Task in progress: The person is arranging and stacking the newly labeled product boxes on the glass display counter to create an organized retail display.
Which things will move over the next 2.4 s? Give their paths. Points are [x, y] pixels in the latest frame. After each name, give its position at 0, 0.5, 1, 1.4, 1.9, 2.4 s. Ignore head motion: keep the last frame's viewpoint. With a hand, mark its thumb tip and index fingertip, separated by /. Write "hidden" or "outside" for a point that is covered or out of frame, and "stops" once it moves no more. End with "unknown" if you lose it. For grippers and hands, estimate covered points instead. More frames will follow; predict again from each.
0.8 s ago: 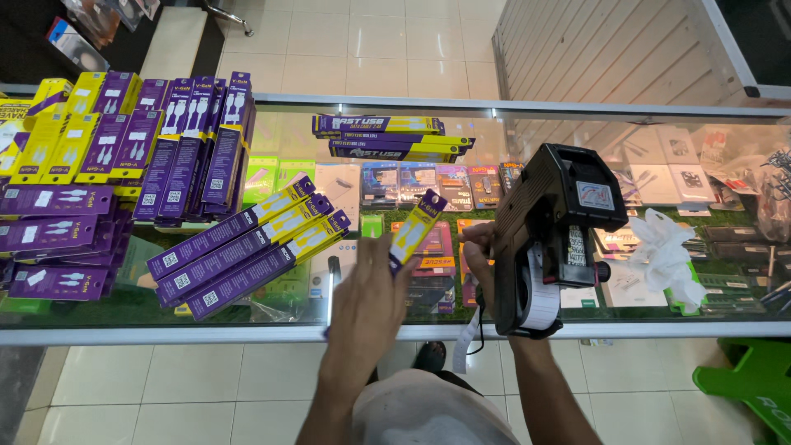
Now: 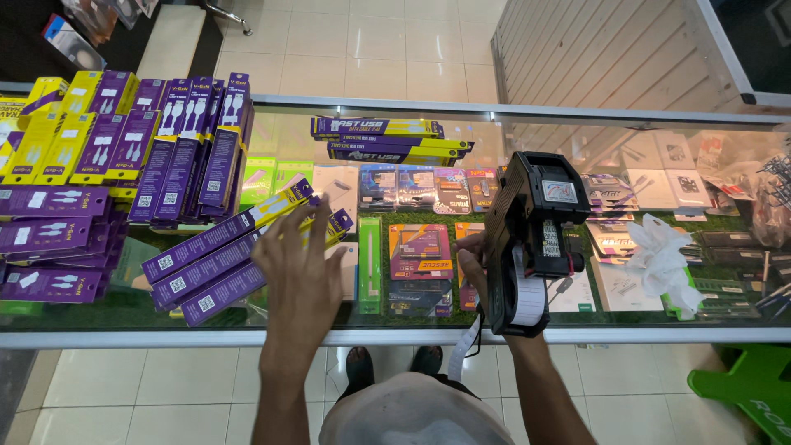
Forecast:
black price label gun: [531, 237] [543, 251] [551, 236] [551, 239] [517, 251] [520, 253]
purple and yellow USB cable box: [391, 156] [395, 160] [420, 198] [430, 216] [428, 256] [428, 269]
left hand: [342, 247]/[329, 202] [415, 201]/[408, 147] [438, 241]/[440, 219] [437, 230]/[430, 201] [429, 231]/[409, 207] [440, 207]/[445, 181]
right hand: [455, 243]/[454, 250] [470, 251]/[465, 247] [473, 241]/[471, 243] [473, 256]/[473, 269] [467, 280]/[489, 322] [489, 306]/[481, 318]

